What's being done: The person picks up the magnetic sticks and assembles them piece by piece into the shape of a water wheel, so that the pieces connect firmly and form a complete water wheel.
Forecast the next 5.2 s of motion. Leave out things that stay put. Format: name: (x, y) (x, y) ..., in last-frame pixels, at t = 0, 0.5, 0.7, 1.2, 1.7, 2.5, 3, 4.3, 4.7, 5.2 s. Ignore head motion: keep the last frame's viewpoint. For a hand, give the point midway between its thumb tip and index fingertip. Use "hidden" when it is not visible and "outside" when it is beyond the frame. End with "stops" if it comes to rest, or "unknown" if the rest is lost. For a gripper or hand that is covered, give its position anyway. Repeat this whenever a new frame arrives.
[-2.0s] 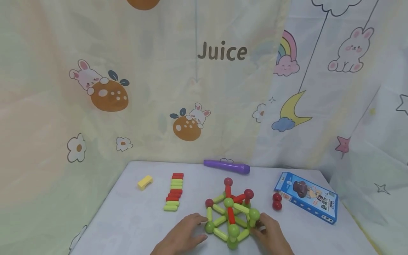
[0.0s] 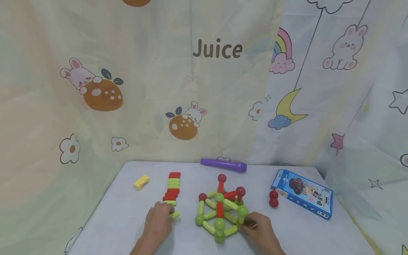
green magnetic stick: (174, 215) (222, 216) (223, 217) (223, 217) (223, 216) (219, 217) (211, 208) (207, 197) (206, 195) hidden
green magnetic stick: (170, 203) (170, 203) (170, 203) (170, 203) (170, 203) (170, 203) (170, 203) (178, 208) (212, 206) (227, 210)
left hand: (176, 218) (222, 220) (225, 220) (224, 220) (224, 219) (205, 240) (203, 222) (178, 210) (212, 208) (228, 212)
right hand: (241, 226) (232, 228) (231, 228) (231, 228) (231, 229) (238, 213) (243, 220) (234, 226) stops

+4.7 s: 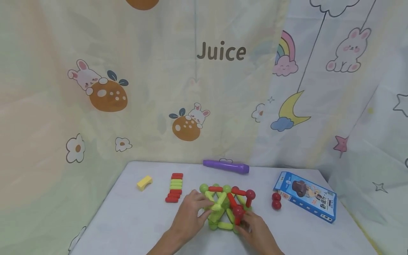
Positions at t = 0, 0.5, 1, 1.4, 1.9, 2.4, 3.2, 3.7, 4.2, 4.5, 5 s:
green magnetic stick: (215, 207) (230, 211) (231, 211) (232, 211) (231, 210) (219, 209) stops
left hand: (215, 209) (231, 213) (233, 211) (233, 212) (230, 211) (213, 206) (208, 203) (206, 204) (176, 201) (170, 205) (171, 212)
right hand: (236, 227) (237, 226) (237, 225) (237, 224) (236, 225) (227, 230) (224, 229) (223, 229) (242, 227) (246, 219) (244, 221)

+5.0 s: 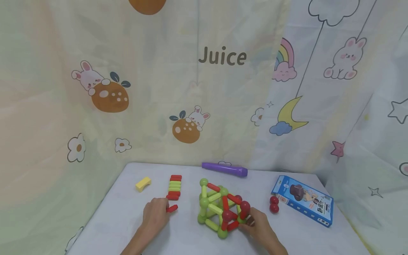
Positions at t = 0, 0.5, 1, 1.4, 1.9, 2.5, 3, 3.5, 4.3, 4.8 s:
green magnetic stick: (204, 192) (201, 191) (200, 190) (200, 190) (200, 190) (200, 190) (200, 190) (197, 196) (198, 202) (198, 206)
green magnetic stick: (215, 210) hidden hidden hidden hidden hidden hidden hidden (216, 215) (217, 223)
red magnetic stick: (172, 208) (211, 210) (228, 221) (229, 220) (230, 221) (229, 217) (224, 217) (231, 212) (235, 207) (237, 215)
left hand: (170, 213) (211, 214) (228, 223) (228, 223) (231, 222) (229, 221) (221, 219) (230, 226) (195, 195) (195, 197)
right hand: (242, 223) (233, 227) (229, 226) (230, 226) (231, 226) (231, 226) (230, 227) (236, 219) (243, 201) (238, 203)

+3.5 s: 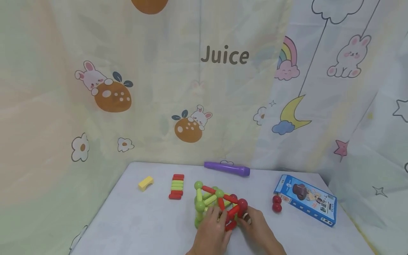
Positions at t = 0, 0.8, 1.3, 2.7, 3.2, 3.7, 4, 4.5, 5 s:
green magnetic stick: (200, 196) (201, 201) (201, 205) hidden hidden hidden hidden hidden hidden
green magnetic stick: hidden (218, 214) (220, 223) hidden hidden hidden hidden hidden hidden
red magnetic stick: (175, 197) (175, 197) (175, 197) (175, 197) (175, 197) (175, 197) (175, 197) (178, 199) (182, 201)
left hand: (233, 225) (197, 194) (198, 196) (202, 190) (201, 189) (173, 198) (173, 201) (174, 203) (180, 204)
right hand: (239, 218) (245, 200) (241, 203) stops

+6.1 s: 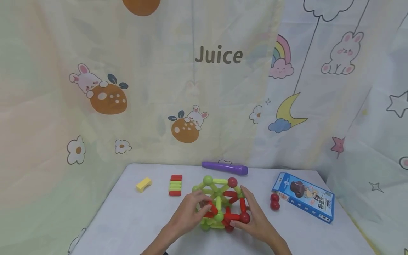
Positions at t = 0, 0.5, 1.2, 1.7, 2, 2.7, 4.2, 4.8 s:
red magnetic stick: (175, 193) (175, 193) (175, 193) (176, 196) (178, 195) (206, 190) (207, 192) (208, 193)
red magnetic ball: (275, 205) (275, 205) (275, 205) (275, 205) (275, 205) (275, 205) (274, 205) (254, 200)
left hand: (215, 206) (204, 198) (171, 197) (174, 201) (178, 200) (207, 194) (203, 202) (205, 203)
right hand: (236, 204) (236, 204) (237, 205) (237, 204) (236, 204) (237, 204) (275, 208) (254, 203)

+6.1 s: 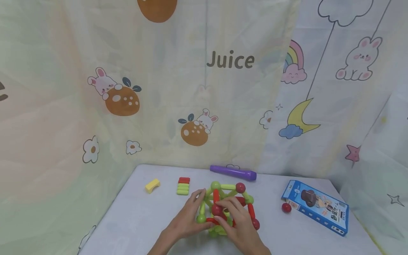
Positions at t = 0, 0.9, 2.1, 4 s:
green magnetic stick: (182, 193) (182, 193) (185, 193) (208, 202)
left hand: (213, 207) (213, 207) (181, 196) (214, 249)
right hand: (216, 213) (217, 213) (252, 224) (255, 225)

